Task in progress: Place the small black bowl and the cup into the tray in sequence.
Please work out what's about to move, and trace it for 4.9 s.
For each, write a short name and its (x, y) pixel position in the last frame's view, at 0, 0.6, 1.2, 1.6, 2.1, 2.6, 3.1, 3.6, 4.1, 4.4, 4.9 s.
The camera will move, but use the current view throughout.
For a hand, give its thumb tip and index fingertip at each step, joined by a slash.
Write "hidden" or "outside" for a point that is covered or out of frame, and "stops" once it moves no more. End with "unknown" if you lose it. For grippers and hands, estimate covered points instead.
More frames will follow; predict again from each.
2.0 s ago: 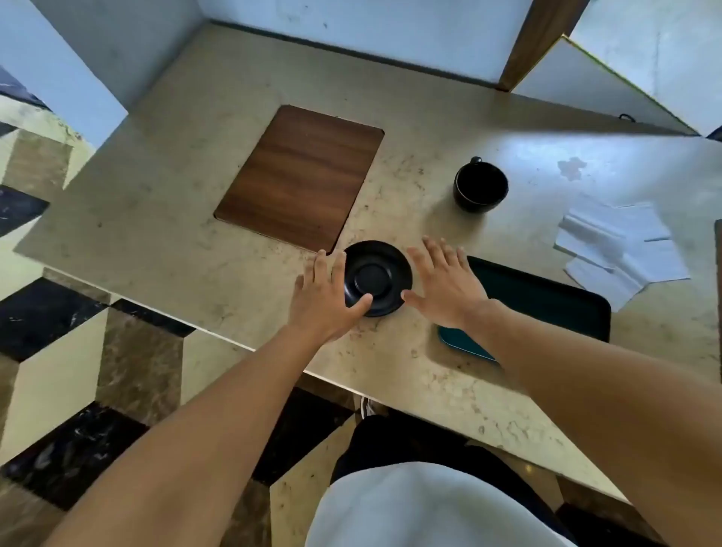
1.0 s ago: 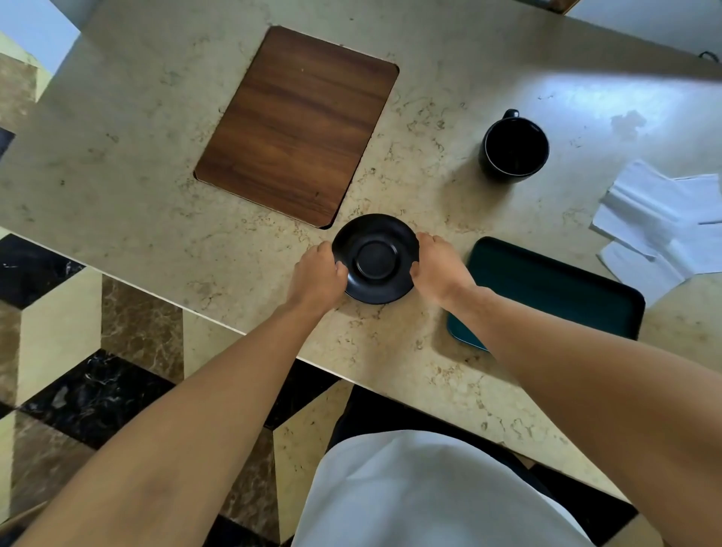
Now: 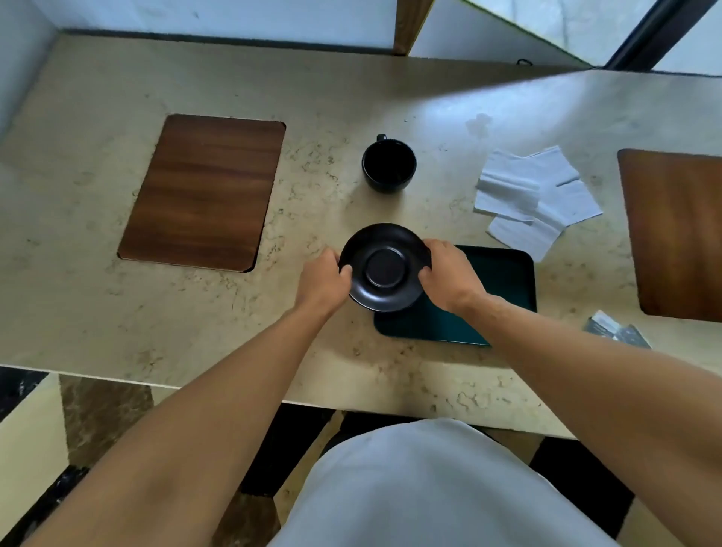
small black saucer: (386, 267) (404, 277) (408, 280) (409, 281) (410, 282) (410, 284) (409, 304) stops
black cup: (388, 165) (388, 165) (388, 165) (388, 165) (388, 165) (388, 165) (388, 165) (388, 165) (387, 164) (387, 163) (398, 192)
left hand: (345, 263)/(341, 267) (365, 272)/(360, 277) (371, 273)/(365, 277) (373, 274)/(367, 278) (375, 275)/(368, 279) (379, 262)/(370, 267) (367, 203)/(355, 198) (368, 196)/(356, 157) (378, 196)/(370, 157) (380, 196)/(373, 154) (390, 232)/(381, 182)
right hand: (429, 270)/(420, 251) (448, 279)/(445, 255) (453, 282)/(449, 259) (455, 283)/(451, 260) (455, 284)/(453, 260) (458, 261)/(463, 243) (440, 200)/(440, 184) (424, 191)/(416, 154) (404, 194)/(401, 153) (406, 195)/(405, 151) (419, 227)/(419, 176)

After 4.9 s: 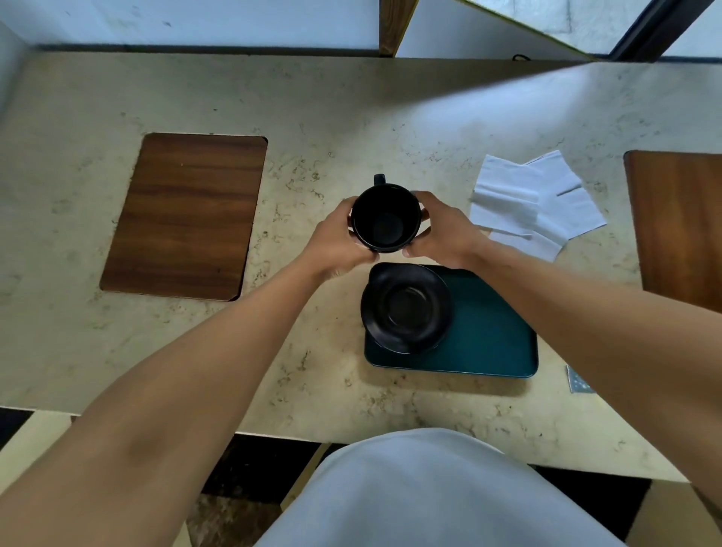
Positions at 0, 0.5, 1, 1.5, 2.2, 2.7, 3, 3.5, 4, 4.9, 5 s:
black cup: (385, 218) (402, 273) (409, 292) (409, 296) stops
left hand: (378, 260)/(367, 205) (390, 311)/(373, 263) (396, 329)/(386, 283) (396, 331)/(386, 287) (395, 338)/(386, 290) (394, 338)/(387, 291) (392, 338)/(386, 289) (394, 339)/(386, 290) (392, 340)/(388, 296) (363, 304)/(403, 263) (363, 305)/(399, 264)
right hand: (409, 254)/(407, 198) (421, 310)/(424, 253) (426, 329)/(432, 273) (426, 332)/(432, 275) (425, 339)/(433, 281) (424, 341)/(433, 283) (424, 340)/(433, 284) (426, 340)/(432, 283) (434, 331)/(436, 277) (434, 320)/(436, 293) (436, 314)/(437, 292)

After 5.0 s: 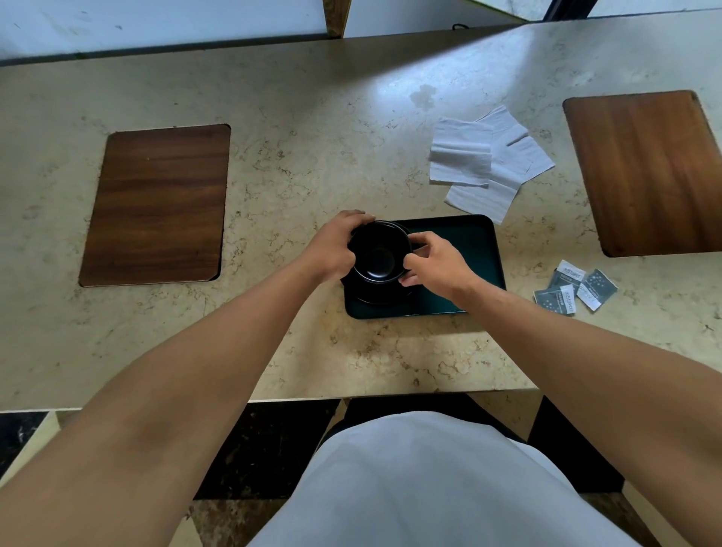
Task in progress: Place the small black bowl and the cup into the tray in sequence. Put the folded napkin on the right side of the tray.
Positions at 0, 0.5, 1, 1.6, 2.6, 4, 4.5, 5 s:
white paper napkin: (460, 152) (460, 152) (460, 152) (460, 152) (465, 146) (469, 135) (480, 93) (485, 154)
left hand: (338, 261)/(367, 220) (342, 256)/(349, 236) (328, 253)/(346, 236) (381, 184)/(392, 180) (427, 141)/(431, 145) (441, 134)/(443, 131) (437, 124)/(441, 114) (412, 152)/(446, 136)
right hand: (406, 260)/(406, 242) (410, 235)/(404, 232) (411, 229)/(406, 228) (479, 197)/(469, 197) (505, 147)/(499, 163) (490, 140)/(479, 130) (516, 109)/(504, 104) (529, 124)/(514, 127)

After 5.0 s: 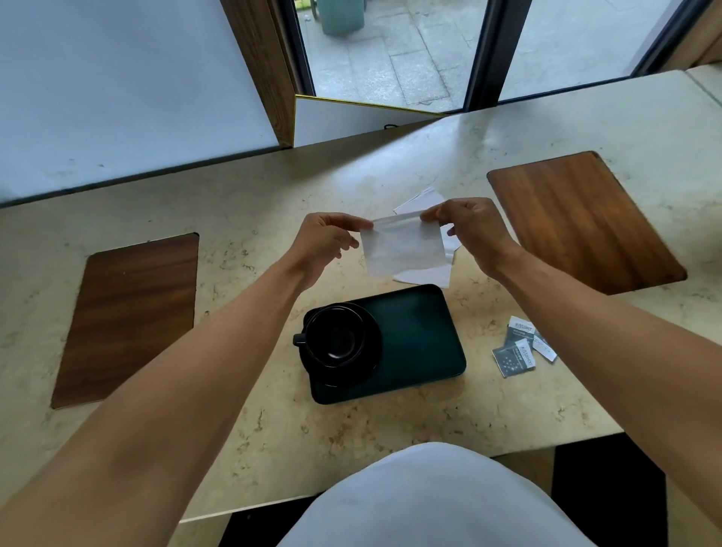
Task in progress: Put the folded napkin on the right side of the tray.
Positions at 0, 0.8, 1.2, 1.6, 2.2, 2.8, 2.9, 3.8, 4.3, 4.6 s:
white paper napkin: (404, 244) (401, 254) (402, 266) (410, 301) (411, 313) stops
white paper napkin: (430, 272) (430, 272) (430, 272) (430, 272) (430, 272) (430, 272) (430, 272) (424, 244) (418, 243) (416, 246)
left hand: (344, 248)/(369, 231) (368, 258)/(367, 233) (377, 273)/(372, 270) (385, 291)/(383, 292) (386, 297)/(374, 302) (378, 301)/(367, 294) (378, 302)/(366, 295) (394, 245)/(398, 243) (398, 250)/(397, 249) (394, 250)/(392, 251)
right hand: (436, 214)/(424, 218) (424, 243)/(423, 239) (425, 250)/(423, 249) (425, 288)/(429, 283) (426, 287)/(431, 292) (424, 290)/(436, 278) (422, 289)/(436, 277) (452, 253)/(457, 256) (434, 245)/(442, 253) (431, 245)/(429, 250)

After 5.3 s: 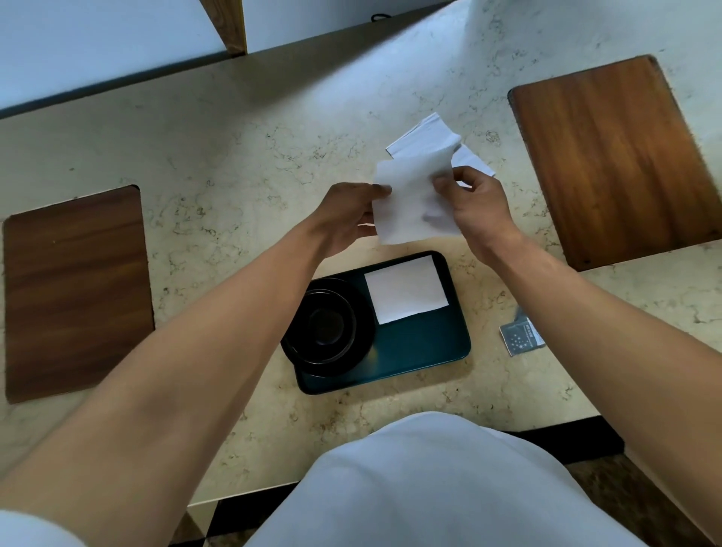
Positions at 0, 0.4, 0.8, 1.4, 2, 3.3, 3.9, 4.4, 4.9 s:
white paper napkin: (415, 199) (406, 215) (388, 216) (401, 259) (399, 265) (407, 285) stops
left hand: (388, 194)/(391, 202) (369, 226)/(369, 219) (345, 239)/(351, 227) (337, 238)/(358, 245) (360, 259)/(362, 242) (364, 274)/(360, 278) (360, 272)/(355, 276) (364, 268)/(362, 271) (363, 267)/(357, 273)
right hand: (436, 175)/(432, 180) (430, 188)/(425, 200) (425, 214)/(410, 202) (458, 216)/(424, 228) (421, 251)/(419, 228) (425, 263)/(418, 248) (427, 257)/(432, 244) (416, 272)/(424, 260) (423, 261)/(443, 272)

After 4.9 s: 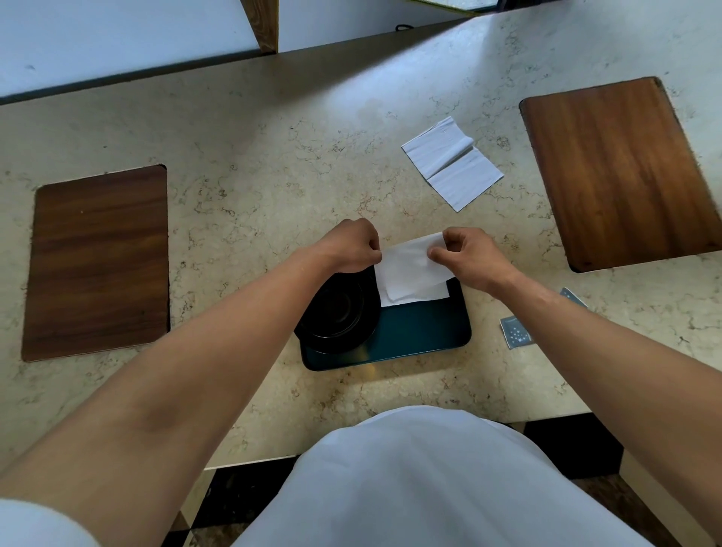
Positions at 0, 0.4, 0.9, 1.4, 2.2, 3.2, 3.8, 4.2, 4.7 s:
white paper napkin: (452, 162) (452, 162) (452, 162) (452, 162) (452, 162) (447, 155) (445, 173) (428, 185) (409, 215)
left hand: (373, 252)/(366, 258) (375, 252)/(365, 257) (370, 258)/(366, 263) (378, 258)/(363, 256) (387, 252)/(366, 248) (420, 174)/(420, 173) (407, 188)/(405, 191) (407, 179)/(410, 196) (379, 218)/(387, 200)
right hand: (431, 249)/(449, 260) (429, 252)/(441, 263) (433, 262)/(447, 270) (438, 250)/(461, 270) (445, 249)/(461, 265) (463, 153)/(468, 145) (449, 160)/(455, 163) (442, 161)/(434, 163) (435, 189)/(424, 181)

